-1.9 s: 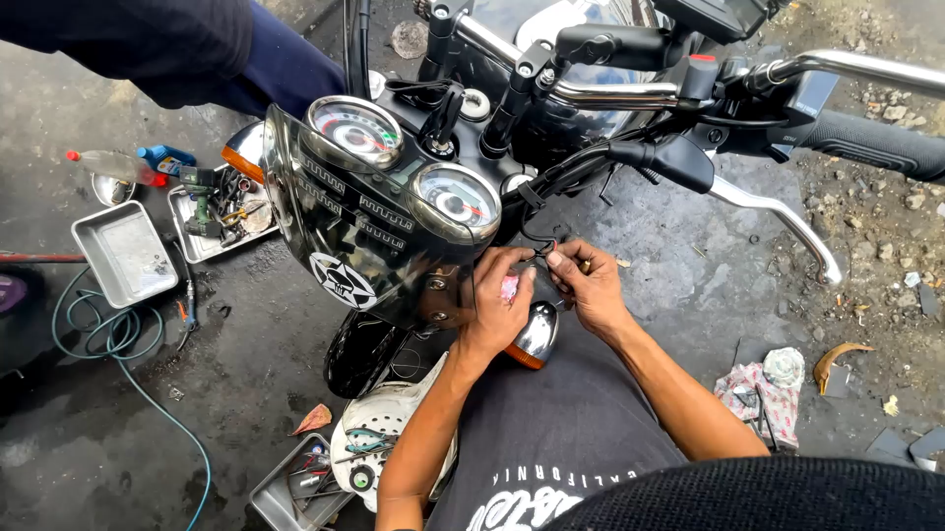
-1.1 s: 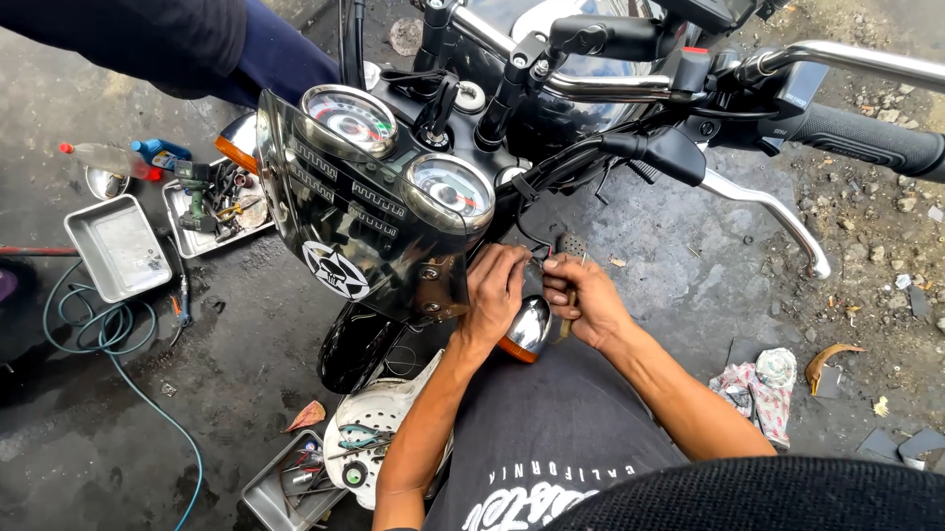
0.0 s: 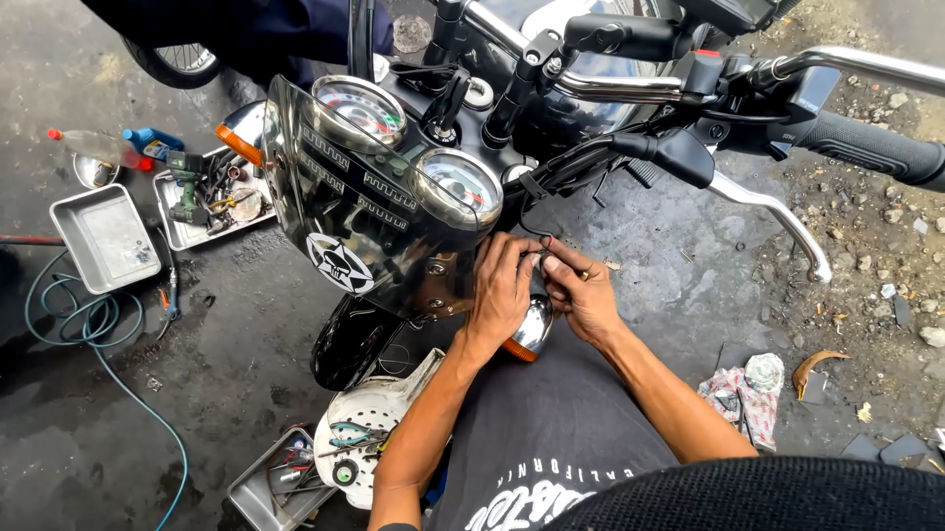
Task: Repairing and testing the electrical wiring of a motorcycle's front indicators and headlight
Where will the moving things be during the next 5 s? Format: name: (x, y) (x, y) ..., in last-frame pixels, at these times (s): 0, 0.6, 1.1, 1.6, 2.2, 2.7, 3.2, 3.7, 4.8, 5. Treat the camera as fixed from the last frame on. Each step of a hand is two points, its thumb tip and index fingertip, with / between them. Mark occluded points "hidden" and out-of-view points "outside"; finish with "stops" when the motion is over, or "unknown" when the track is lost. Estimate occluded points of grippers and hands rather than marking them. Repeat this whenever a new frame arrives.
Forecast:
right hand: (549, 263)/(544, 241) (562, 270)/(560, 273) (554, 268)/(555, 262) (547, 260)/(549, 258) (539, 248)/(545, 247) (546, 257)/(546, 239) (562, 266)/(568, 272) (532, 253)/(542, 251) (570, 270)/(571, 271) (569, 265)/(562, 262)

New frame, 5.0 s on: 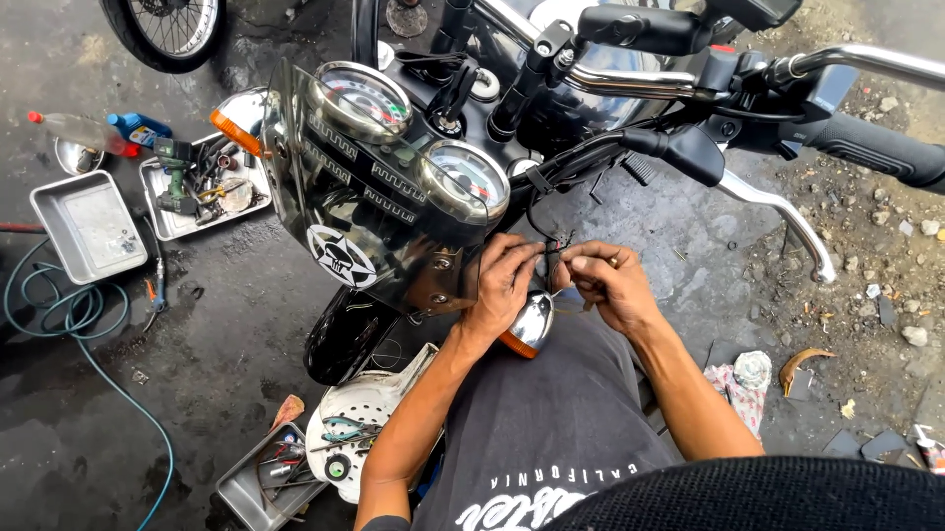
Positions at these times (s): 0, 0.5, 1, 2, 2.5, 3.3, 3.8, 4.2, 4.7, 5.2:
right hand: (574, 262)/(566, 258) (541, 243)/(554, 246) (547, 257)/(552, 241) (559, 248)/(547, 239) (555, 250)/(551, 255) (569, 269)/(578, 274) (551, 261)/(551, 253) (559, 263)/(552, 246) (547, 262)/(560, 250) (556, 263)/(555, 271)

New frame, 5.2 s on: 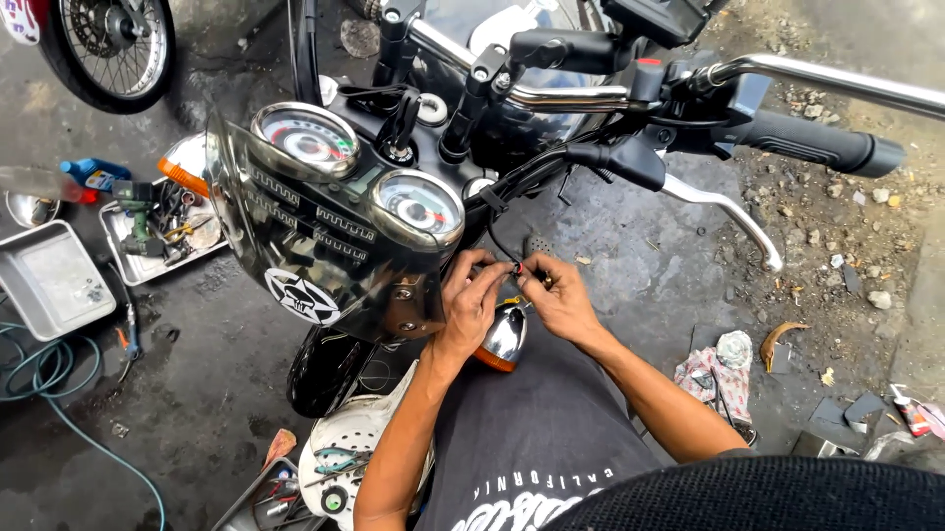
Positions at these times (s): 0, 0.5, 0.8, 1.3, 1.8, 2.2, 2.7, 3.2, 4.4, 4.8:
right hand: (520, 276)/(519, 284) (537, 275)/(533, 279) (515, 275)/(519, 269) (501, 258)/(517, 256) (510, 269)/(520, 252) (518, 272)/(518, 260) (505, 279)/(504, 250) (516, 272)/(521, 261) (509, 269)/(517, 275) (515, 275)/(509, 266)

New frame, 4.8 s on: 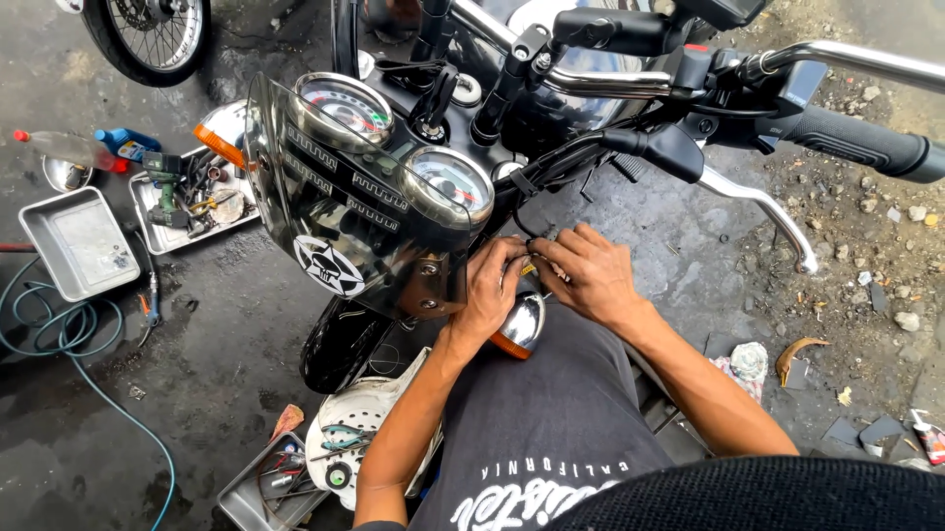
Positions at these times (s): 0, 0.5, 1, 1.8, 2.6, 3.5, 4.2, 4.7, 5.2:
black cable with red and yellow wire ends: (532, 245) (540, 251) (540, 253) (540, 247) (503, 258) (516, 245) (537, 237) (533, 259) (536, 251)
left hand: (524, 252)/(526, 253) (528, 256)/(536, 254) (530, 258)/(536, 254) (522, 252)/(525, 248) (492, 258)/(486, 273) (502, 249)/(498, 265) (511, 243)/(513, 238) (501, 231)/(501, 222) (517, 252)/(516, 226)
right hand: (538, 258)/(533, 249) (538, 266)/(542, 252) (544, 268)/(545, 271) (555, 259)/(547, 247) (492, 260)/(507, 264) (509, 248)/(518, 259) (569, 226)/(563, 226) (547, 272)/(543, 249) (537, 258)/(543, 268)

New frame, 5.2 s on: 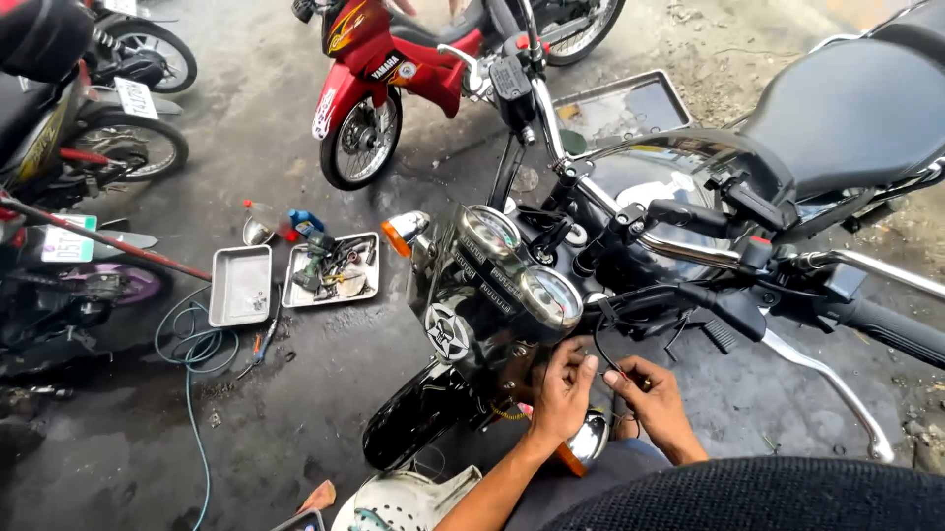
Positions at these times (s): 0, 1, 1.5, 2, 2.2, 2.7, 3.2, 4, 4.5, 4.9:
left hand: (592, 359)/(595, 341) (575, 356)/(593, 358) (598, 369)/(603, 361) (600, 366)/(606, 366) (603, 372)/(609, 369) (605, 369)/(608, 359) (603, 365)/(603, 363) (591, 368)/(595, 364) stops
right hand: (609, 374)/(613, 385) (611, 367)/(611, 372) (617, 364)/(618, 375) (613, 360)/(619, 377) (611, 359)/(619, 377) (618, 359)/(623, 381) (615, 364)/(614, 371) (606, 365)/(606, 373) (610, 361)/(615, 379) (608, 372)/(612, 356)

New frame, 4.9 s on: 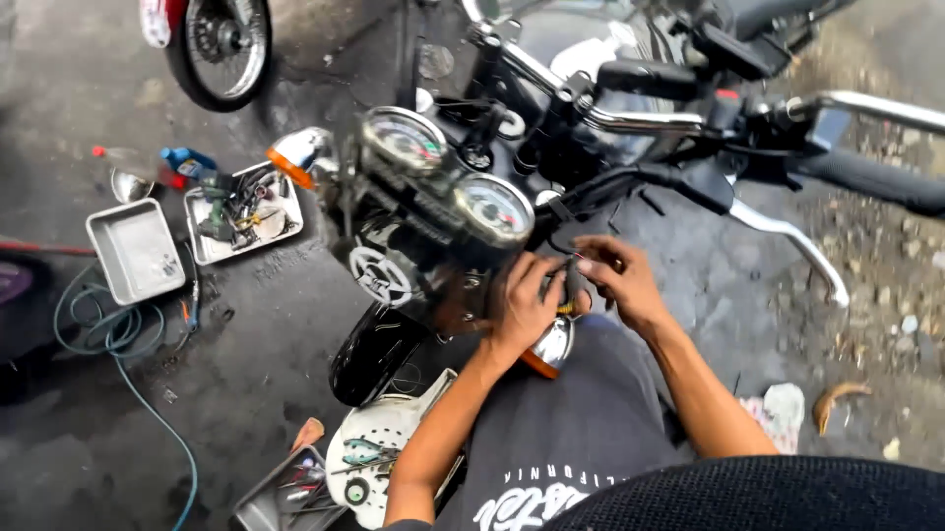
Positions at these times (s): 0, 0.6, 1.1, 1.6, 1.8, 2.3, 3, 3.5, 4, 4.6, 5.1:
left hand: (563, 271)/(564, 264) (572, 267)/(574, 265) (559, 256)/(555, 262) (549, 247)/(547, 242) (551, 244)/(554, 245) (553, 249)/(564, 245) (561, 249)/(568, 246) (566, 250)/(572, 246) (557, 254)/(560, 246) (569, 259)/(564, 250) (570, 261)/(565, 251)
right hand: (577, 264)/(577, 245) (575, 246)/(585, 269) (572, 257)/(573, 257) (568, 262)/(563, 260) (578, 254)/(576, 249) (583, 248)/(584, 250) (595, 278)/(580, 258) (589, 279)/(566, 252) (582, 299)/(573, 282) (576, 264)/(573, 248) (579, 265)/(576, 248)

